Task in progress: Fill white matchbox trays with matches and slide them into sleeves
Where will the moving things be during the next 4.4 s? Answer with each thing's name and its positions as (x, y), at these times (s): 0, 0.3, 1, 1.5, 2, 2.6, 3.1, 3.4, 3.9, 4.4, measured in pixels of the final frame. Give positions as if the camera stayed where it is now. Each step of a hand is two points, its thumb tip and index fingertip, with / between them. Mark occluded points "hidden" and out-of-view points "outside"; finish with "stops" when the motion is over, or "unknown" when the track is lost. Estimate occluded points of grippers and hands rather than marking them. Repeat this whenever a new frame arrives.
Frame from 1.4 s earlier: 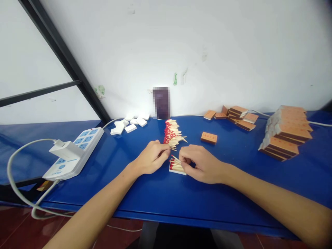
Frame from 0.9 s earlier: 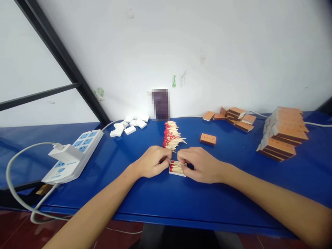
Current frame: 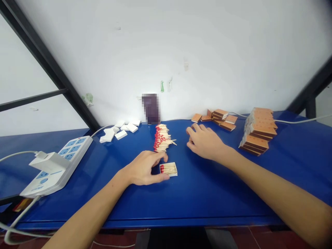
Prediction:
white matchbox tray: (169, 169) (165, 164) (166, 163) (165, 163) (165, 163) (166, 164) (165, 160) (168, 161) (168, 162) hidden
orange matchbox sleeve: (189, 147) (185, 151) (180, 161) (178, 160) (179, 160) (178, 162) (177, 159) (179, 159) (175, 161) (171, 164)
left hand: (169, 176)/(165, 166) (165, 169)/(159, 164) (166, 170)/(162, 165) (164, 170)/(165, 162) (162, 170)/(166, 162) (164, 171)/(167, 160) (166, 168)/(167, 154) (166, 170)/(163, 161) (171, 174)/(168, 162) (170, 178)/(164, 161)
right hand: (189, 139)/(188, 136) (185, 155)/(185, 153) (179, 168)/(174, 160) (177, 169)/(173, 160) (177, 170)/(176, 159) (176, 172)/(176, 162) (174, 167)/(174, 161) (179, 167)/(177, 159) (175, 170)/(173, 162) (171, 173)/(168, 167)

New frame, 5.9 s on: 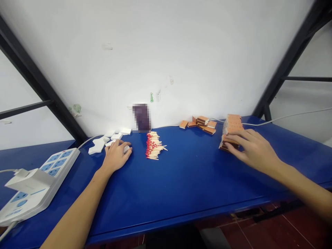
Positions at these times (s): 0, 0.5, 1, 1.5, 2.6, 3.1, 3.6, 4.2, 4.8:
white matchbox tray: (126, 149) (136, 156) (153, 171) (158, 170) (157, 175) stops
orange matchbox sleeve: (183, 124) (182, 123) hidden hidden (179, 139) stops
left hand: (131, 148)/(131, 145) (139, 146)/(143, 157) (153, 175)/(157, 170) (161, 167)/(164, 166) (147, 160)/(148, 159) (148, 161)/(149, 161) (149, 162)/(150, 162) (152, 164)/(152, 165) (147, 159)/(148, 160)
right hand: (227, 144)/(223, 139) (179, 134)/(178, 127) (174, 142)/(172, 136) (166, 150)/(166, 144) (159, 181)/(161, 170) (164, 159)/(157, 161) (164, 160)/(156, 162) (163, 161)/(154, 159) (163, 161)/(155, 162)

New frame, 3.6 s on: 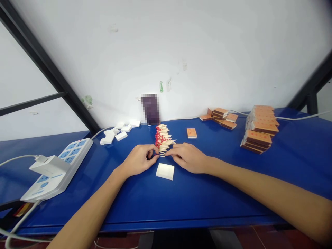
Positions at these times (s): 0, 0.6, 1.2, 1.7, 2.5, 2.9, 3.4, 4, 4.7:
left hand: (158, 156)/(158, 156) (161, 159)/(160, 160) (155, 152)/(156, 154) (155, 153)/(157, 150) (155, 153)/(157, 153) (156, 154)/(158, 155) (152, 158)/(157, 157) (151, 152)/(157, 149) (152, 154)/(158, 154)
right hand: (174, 155)/(165, 157) (172, 156)/(162, 153) (173, 157)/(164, 156) (173, 157)/(165, 159) (172, 154)/(164, 153) (174, 155)/(165, 154) (174, 156)/(165, 156) (173, 154)/(163, 149) (172, 155)/(163, 153)

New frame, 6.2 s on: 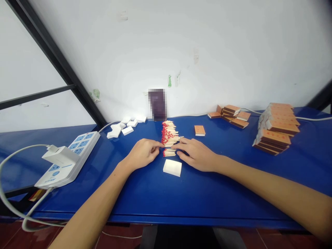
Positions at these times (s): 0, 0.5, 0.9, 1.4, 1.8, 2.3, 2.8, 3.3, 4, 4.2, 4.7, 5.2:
right hand: (178, 152)/(170, 149) (178, 152)/(173, 151) (179, 151)/(173, 152) (179, 152)/(172, 149) (178, 152)/(172, 149) (180, 151)/(172, 149) (179, 152)/(169, 149) (181, 154)/(169, 157) (179, 155)/(168, 156) (180, 155)/(167, 156) (179, 154)/(168, 154) (179, 155)/(169, 154)

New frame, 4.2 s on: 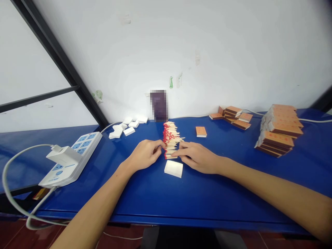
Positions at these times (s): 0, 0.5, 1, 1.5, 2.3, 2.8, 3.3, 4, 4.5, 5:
left hand: (159, 149)/(166, 149) (161, 149)/(166, 150) (161, 149)/(166, 150) (160, 149)/(165, 149) (169, 156)/(170, 154) (170, 158)/(171, 155) (171, 155)/(170, 157) (171, 154)/(167, 154) stops
right hand: (181, 156)/(169, 157) (180, 155)/(169, 154) (180, 156)/(170, 154) (180, 155)/(171, 155) (175, 158)/(172, 156) (175, 157)/(174, 159) (174, 156)/(174, 157) (176, 154)/(178, 156) (178, 154)/(179, 156) (178, 155)/(180, 157)

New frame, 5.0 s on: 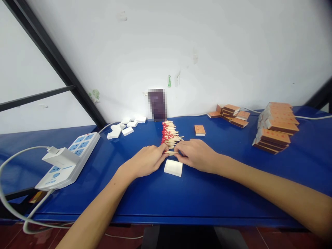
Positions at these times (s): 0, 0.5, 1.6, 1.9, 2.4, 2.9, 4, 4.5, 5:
small bunch of red-tipped matches: (172, 153) (172, 166) stops
left hand: (169, 155)/(165, 155) (170, 167)/(168, 171) (174, 172)/(170, 167) (175, 174)/(171, 166) (174, 174)/(171, 166) (174, 172)/(172, 165) (161, 149)/(162, 150) stops
right hand: (177, 154)/(179, 156) (180, 169)/(184, 174) (180, 164)/(181, 169) (181, 170)/(177, 166) (181, 172)/(174, 172) (181, 172)/(178, 172) (182, 151)/(172, 149) stops

